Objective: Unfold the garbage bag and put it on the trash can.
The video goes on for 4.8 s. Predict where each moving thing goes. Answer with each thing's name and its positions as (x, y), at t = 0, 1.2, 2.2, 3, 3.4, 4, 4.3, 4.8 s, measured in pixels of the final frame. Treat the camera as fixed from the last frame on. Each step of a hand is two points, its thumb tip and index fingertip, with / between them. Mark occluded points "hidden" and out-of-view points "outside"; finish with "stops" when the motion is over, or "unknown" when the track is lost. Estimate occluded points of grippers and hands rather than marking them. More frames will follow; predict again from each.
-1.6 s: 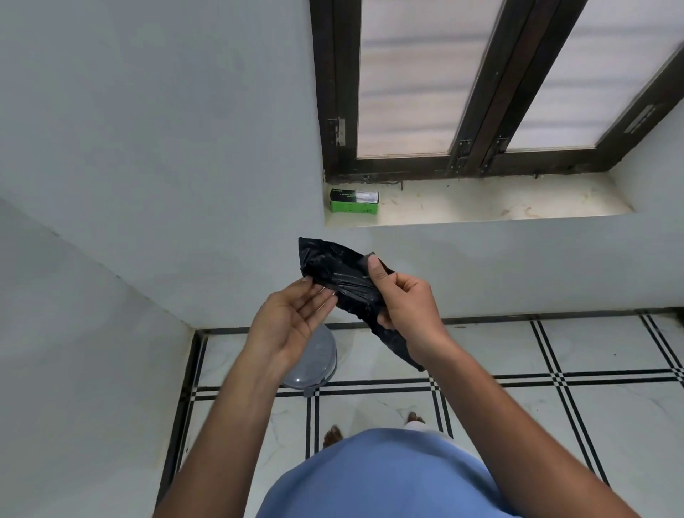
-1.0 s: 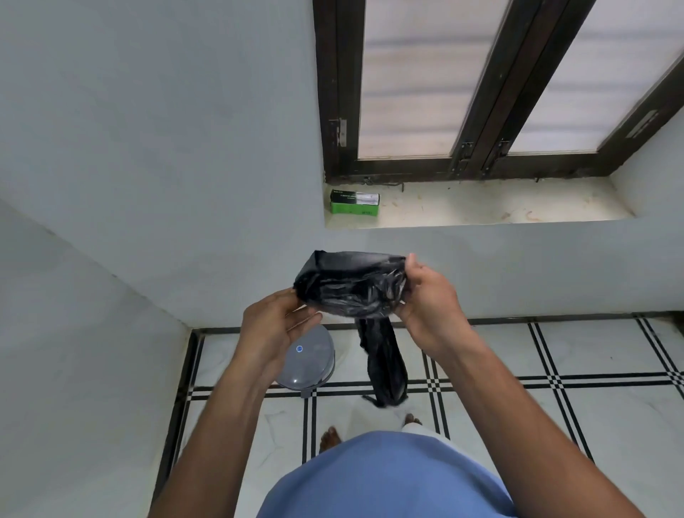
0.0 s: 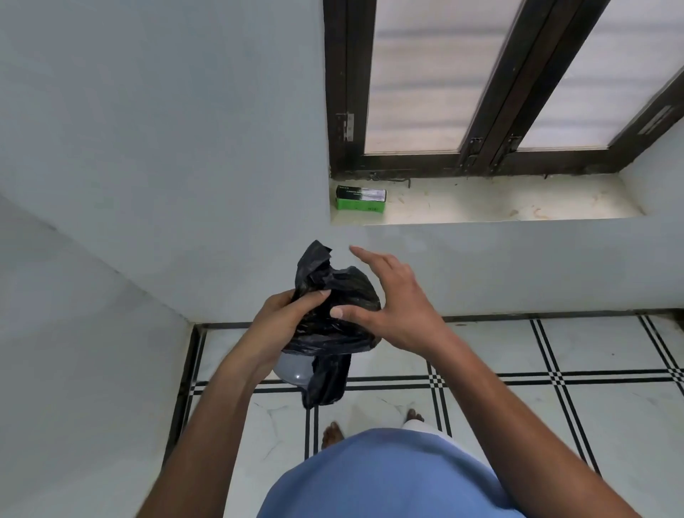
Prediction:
black garbage bag: (329, 315) (320, 307) (335, 353) (395, 364) (356, 366) (337, 394) (306, 368) (291, 344)
left hand: (327, 288)/(333, 293) (243, 305)/(262, 298) (286, 359)/(291, 357) (282, 354)/(295, 346) (270, 343)/(292, 340) (320, 391)/(328, 394) (289, 370)/(295, 372) (283, 344)/(282, 352)
right hand: (331, 311)/(349, 252) (401, 264)/(371, 275) (405, 282)/(391, 299) (494, 309)/(462, 315) (426, 336)/(405, 330) (338, 374)/(340, 377) (315, 341)/(319, 352) (298, 328)/(303, 339)

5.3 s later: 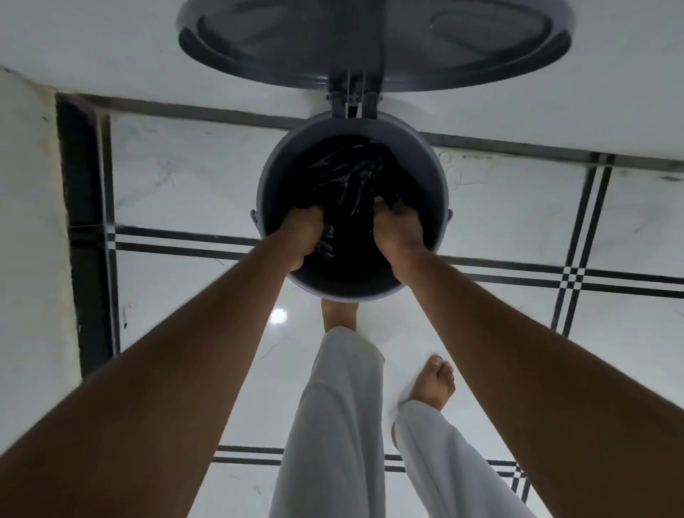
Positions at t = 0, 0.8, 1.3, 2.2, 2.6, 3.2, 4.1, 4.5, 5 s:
black garbage bag: (347, 203) (348, 201) (344, 204) (337, 198) (341, 177) (338, 216) (345, 231) (348, 213) (337, 267)
left hand: (331, 207)/(329, 214) (243, 197)/(247, 197) (271, 194)/(245, 188) (242, 163)/(238, 161) (242, 129)/(269, 120) (265, 189)/(266, 223) (228, 215)/(244, 213) (231, 154)/(251, 186) (247, 264)/(247, 278)
right hand: (379, 193)/(378, 198) (464, 162)/(448, 166) (422, 194)/(445, 187) (425, 186)/(429, 172) (476, 124)/(465, 134) (449, 173)/(449, 191) (471, 242)/(477, 235) (469, 147)/(462, 172) (442, 274)/(447, 278)

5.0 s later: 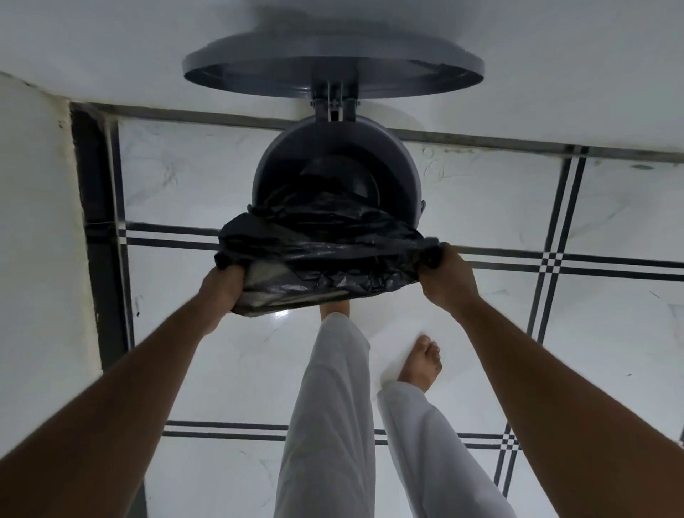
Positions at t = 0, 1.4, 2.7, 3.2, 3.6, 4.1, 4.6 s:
black garbage bag: (327, 254) (338, 195) (328, 192) (323, 188) (326, 194) (334, 195) (340, 198)
left hand: (247, 253)/(248, 266) (271, 136)/(263, 147) (338, 254)/(326, 248) unknown
right hand: (420, 259)/(426, 263) (436, 138)/(452, 162) (407, 139)/(398, 165) (409, 143)/(401, 161) (408, 145)/(403, 161) (407, 145)/(402, 155) (431, 125)/(423, 136)

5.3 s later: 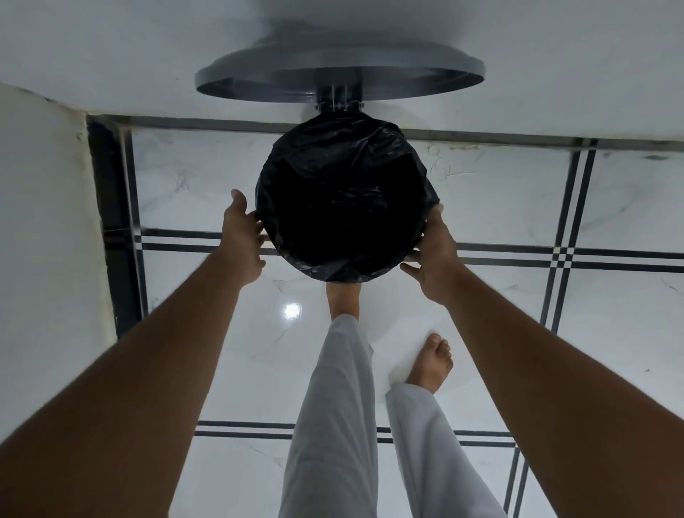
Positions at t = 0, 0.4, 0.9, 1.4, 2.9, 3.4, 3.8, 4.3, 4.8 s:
left hand: (234, 188)/(267, 209) (252, 232)/(292, 246) (239, 176)/(274, 191) (314, 166)/(260, 118) (316, 127)/(324, 134) (242, 160)/(255, 184) (247, 207)/(267, 214) (265, 249)/(304, 260) (265, 235)/(293, 261)
right hand: (439, 200)/(409, 216) (437, 215)/(410, 224) (433, 179)/(427, 189) (412, 146)/(403, 158) (371, 116)/(362, 118) (431, 175)/(426, 182) (428, 196)/(410, 200) (415, 228)/(396, 232) (415, 231)/(413, 251)

